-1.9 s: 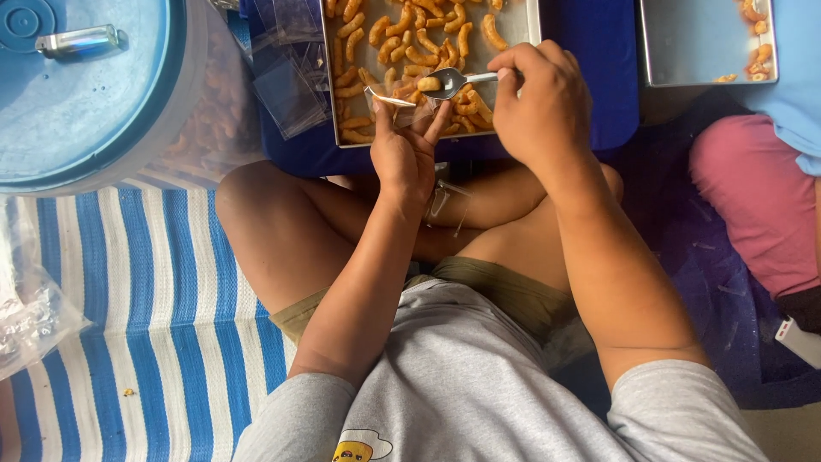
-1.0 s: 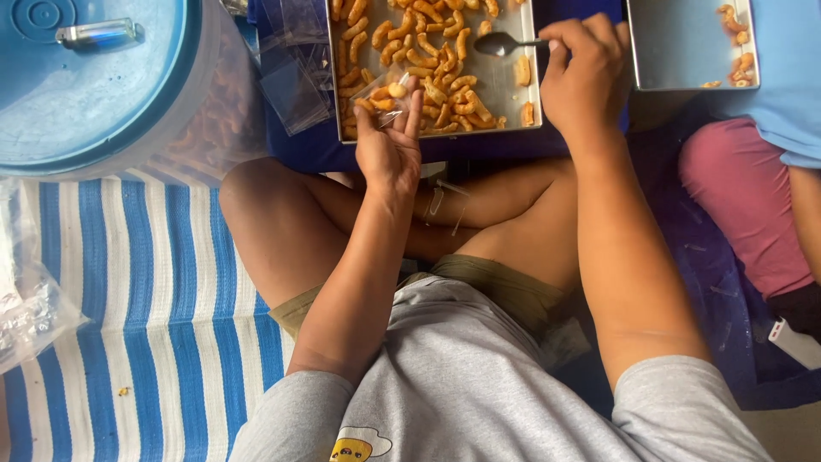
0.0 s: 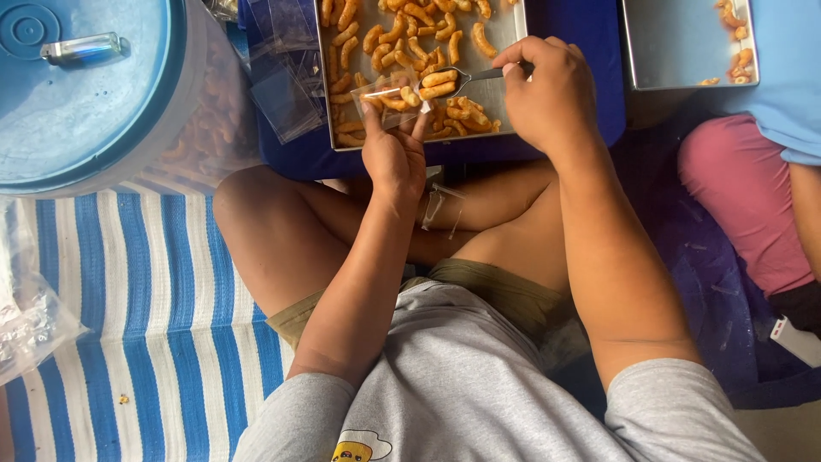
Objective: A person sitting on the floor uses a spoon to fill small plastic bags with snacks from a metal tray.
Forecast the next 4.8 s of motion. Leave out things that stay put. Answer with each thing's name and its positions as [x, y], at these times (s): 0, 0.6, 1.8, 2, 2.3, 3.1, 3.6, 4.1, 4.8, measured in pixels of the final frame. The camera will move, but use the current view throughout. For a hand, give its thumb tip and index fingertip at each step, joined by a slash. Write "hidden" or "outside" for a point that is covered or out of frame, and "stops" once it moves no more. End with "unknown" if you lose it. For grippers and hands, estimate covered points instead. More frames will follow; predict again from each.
metal spoon: [470, 77] [479, 42] [463, 52] [453, 72] [473, 61] [478, 53] [596, 74] [688, 91] [620, 79]
small clear plastic bag: [391, 98] [429, 73] [415, 58] [416, 62] [417, 64] [460, 81] [674, 31] [645, 80] [645, 80]
left hand: [363, 106]/[384, 84] [399, 86]/[428, 70] [389, 72]/[417, 50] [391, 73]/[428, 47] [389, 76]/[423, 55] [434, 79]/[476, 68] [425, 165]/[443, 154] [341, 187]/[350, 171] [290, 141]/[273, 121]
right hand: [514, 68]/[502, 70] [528, 38]/[515, 33] [500, 87]/[489, 66] [493, 98]/[482, 83] [513, 89]/[504, 74] [488, 90]/[491, 93] [711, 24]/[701, 29] [643, 125]/[646, 112] [609, 120]/[609, 110]

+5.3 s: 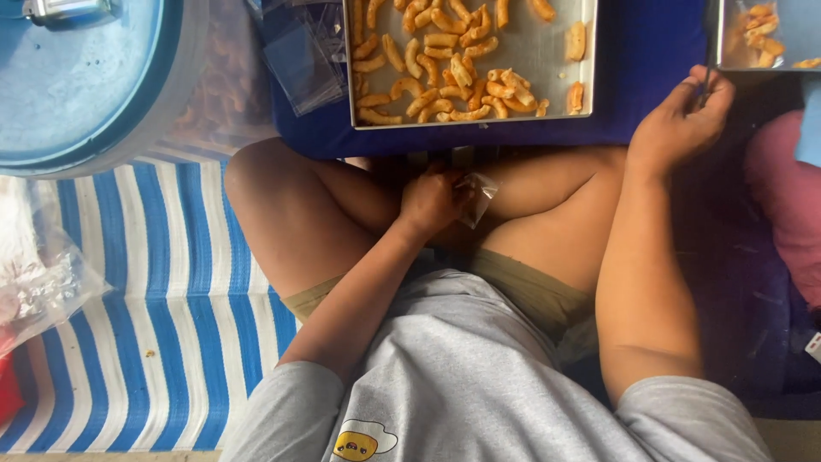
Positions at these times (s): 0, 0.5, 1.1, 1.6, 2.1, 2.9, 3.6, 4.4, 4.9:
metal spoon: [707, 71] [619, 87] [501, 110] [508, 92] [523, 105] [493, 116] [467, 115] [462, 94] [429, 47]
small clear plastic bag: [475, 199] [459, 182] [473, 153] [483, 153] [476, 156] [467, 165] [448, 166] [434, 157] [289, 145]
left hand: [467, 193]/[462, 180] [451, 176]/[449, 176] [468, 139]/[472, 145] [479, 135]/[478, 141] [487, 154]/[482, 153] [473, 167]/[462, 173] [433, 156]/[437, 169] [424, 148]/[439, 139] [314, 137]/[310, 119]
right hand: [694, 83]/[701, 72] [528, 148]/[523, 140] [485, 136]/[480, 148] [475, 123]/[478, 134] [495, 138]/[496, 145] [479, 152]/[480, 165] [466, 142]/[468, 154] [466, 126]/[470, 122] [471, 56]/[459, 45]

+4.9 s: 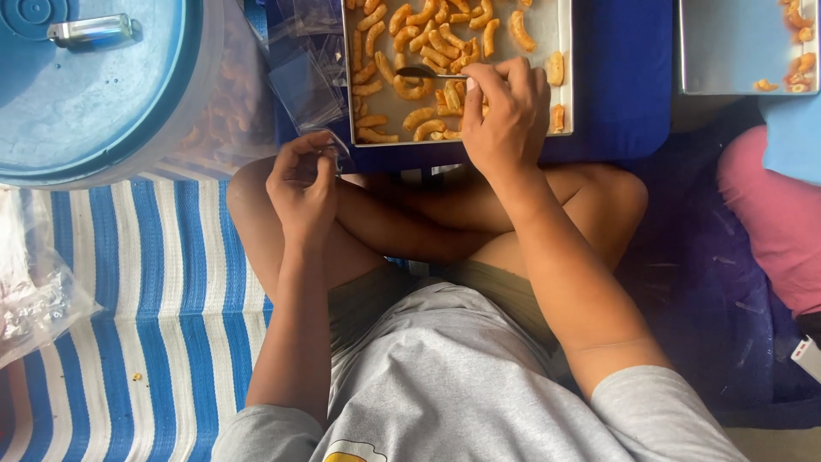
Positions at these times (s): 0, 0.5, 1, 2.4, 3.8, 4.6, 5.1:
metal spoon: [439, 74] [415, 69] [590, 45] [480, 76] [474, 98] [455, 106] [416, 106]
small clear plastic bag: [331, 153] [324, 145] [331, 149] [378, 132] [351, 152] stops
left hand: [328, 155]/[324, 138] [322, 149]/[315, 134] [333, 154]/[328, 139] [376, 132]/[378, 112] [351, 159]/[350, 138] stops
right hand: [476, 83]/[466, 73] [455, 64]/[448, 64] [636, 60]/[623, 49] [524, 74]/[512, 75] [517, 86]/[505, 88] [496, 104]/[486, 102] [451, 102]/[441, 102]

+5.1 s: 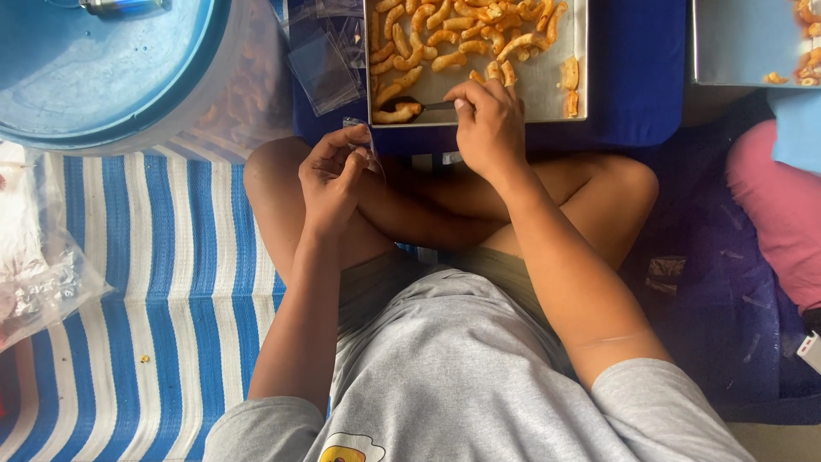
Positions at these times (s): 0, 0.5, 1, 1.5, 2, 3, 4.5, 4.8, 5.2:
metal spoon: [426, 107] [463, 77] [417, 68] [430, 95] [455, 83] [475, 102] [502, 98] [505, 98] [504, 105]
small clear plastic bag: [364, 149] [366, 148] [365, 148] [365, 147] [387, 130] [428, 125] [439, 146] [443, 142] [444, 152]
spoonful of orange snacks: hidden hidden hidden [409, 111] [431, 96] [450, 123] [476, 111] [483, 111] [482, 120]
left hand: [362, 155]/[360, 130] [365, 155]/[366, 131] [364, 154]/[363, 130] [365, 151]/[366, 128] [381, 139]/[390, 116] [438, 103]/[452, 92] [439, 118]/[442, 114] [445, 121]/[449, 102] [452, 128]/[450, 96]
right hand: [461, 103]/[451, 103] [506, 70]/[491, 76] [460, 57]/[441, 56] [466, 76]/[453, 84] [501, 67]/[485, 74] [514, 77]/[495, 88] [549, 75]/[532, 85] stops

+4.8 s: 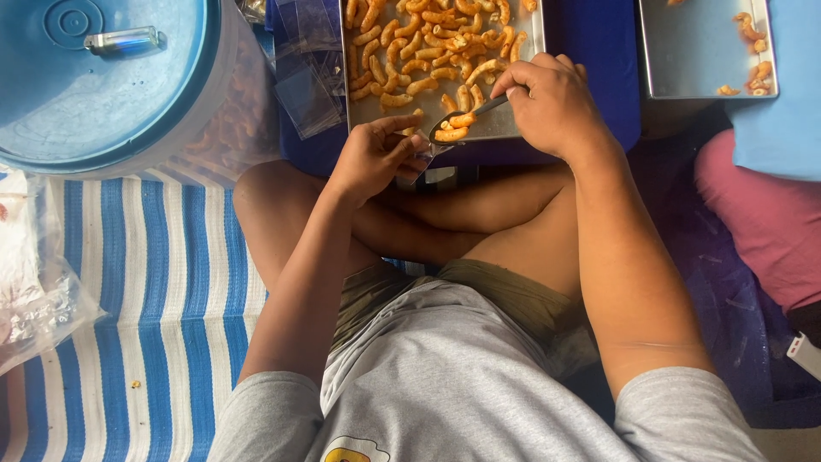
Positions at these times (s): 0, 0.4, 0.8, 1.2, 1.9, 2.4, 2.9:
metal spoon: [473, 114] [472, 120] [470, 126] [471, 111] [454, 115] [462, 121] [442, 114]
small clear plastic bag: [418, 157] [420, 166] [424, 158] [409, 132] [415, 130] [420, 117] [413, 110]
spoonful of orange snacks: [454, 127] [453, 135] [449, 144] [447, 120] [430, 123] [428, 114] [416, 103]
left hand: [419, 137]/[422, 120] [426, 143]/[422, 114] [428, 142]/[423, 111] [389, 125]/[398, 100] [427, 143]/[400, 113] [426, 121]/[403, 99] [423, 114]/[398, 101]
right hand: [514, 87]/[501, 98] [512, 92]/[498, 103] [505, 102]/[490, 110] [509, 97]/[495, 104] [495, 118]/[484, 112] [478, 129]/[480, 119] [461, 130]/[457, 119]

